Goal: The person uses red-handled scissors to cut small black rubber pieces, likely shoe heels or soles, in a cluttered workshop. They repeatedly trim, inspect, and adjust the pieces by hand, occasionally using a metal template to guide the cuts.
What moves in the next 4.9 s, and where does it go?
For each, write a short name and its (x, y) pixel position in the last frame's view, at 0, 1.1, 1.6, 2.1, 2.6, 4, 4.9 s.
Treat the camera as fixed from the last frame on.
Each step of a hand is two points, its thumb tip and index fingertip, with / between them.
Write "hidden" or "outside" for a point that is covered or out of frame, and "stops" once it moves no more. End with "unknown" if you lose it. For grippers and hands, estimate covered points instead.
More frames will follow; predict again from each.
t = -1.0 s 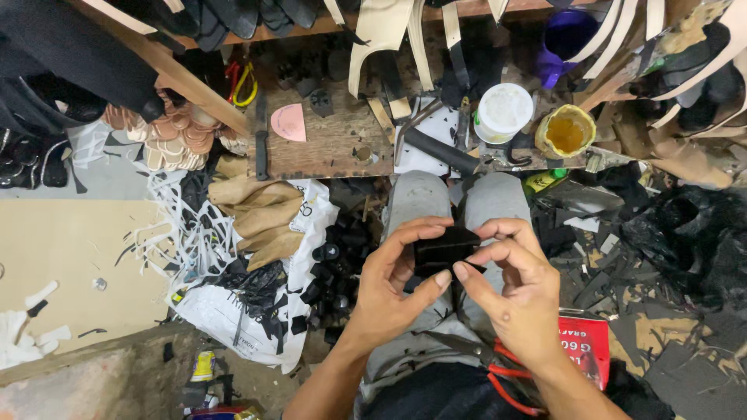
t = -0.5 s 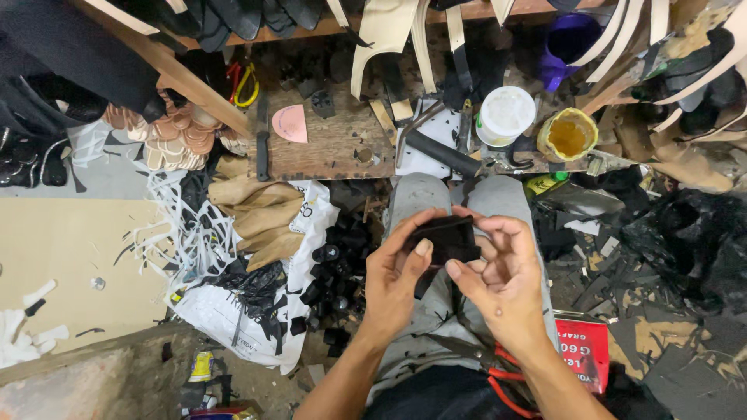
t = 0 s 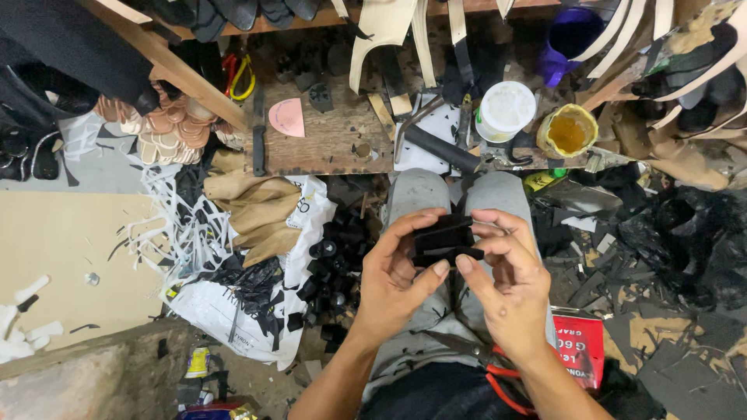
black heel block with black covering flap: (445, 241) (435, 234) (422, 245) (422, 243) (449, 268) (428, 258) (431, 254)
left hand: (446, 270)/(434, 221) (438, 252)/(421, 207) (416, 266)/(412, 257) (404, 264)/(391, 210) (424, 281)/(411, 211) (419, 269)/(384, 207) (442, 279)/(426, 229)
right hand: (460, 263)/(469, 259) (498, 240)/(499, 218) (569, 156)/(558, 134) (596, 160)/(576, 148) (502, 255)/(454, 265) (553, 254)/(609, 228) (464, 271)/(512, 216)

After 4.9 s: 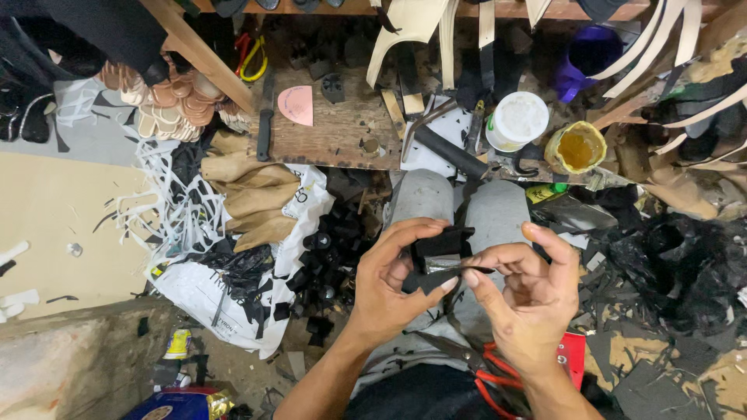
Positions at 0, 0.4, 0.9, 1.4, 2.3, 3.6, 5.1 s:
black heel block with black covering flap: (441, 257) (442, 256) (440, 257) (437, 258) (437, 264) (438, 258) (425, 250)
left hand: (450, 283)/(439, 231) (440, 280)/(421, 267) (435, 276)/(411, 271) (430, 272)/(408, 270) (453, 301)/(446, 250) (437, 271)/(439, 247) (429, 259)/(421, 233)
right hand: (471, 276)/(526, 227) (469, 278)/(515, 232) (465, 273)/(510, 227) (460, 270)/(501, 228) (462, 276)/(504, 213) (459, 275)/(500, 216) (460, 273)/(497, 214)

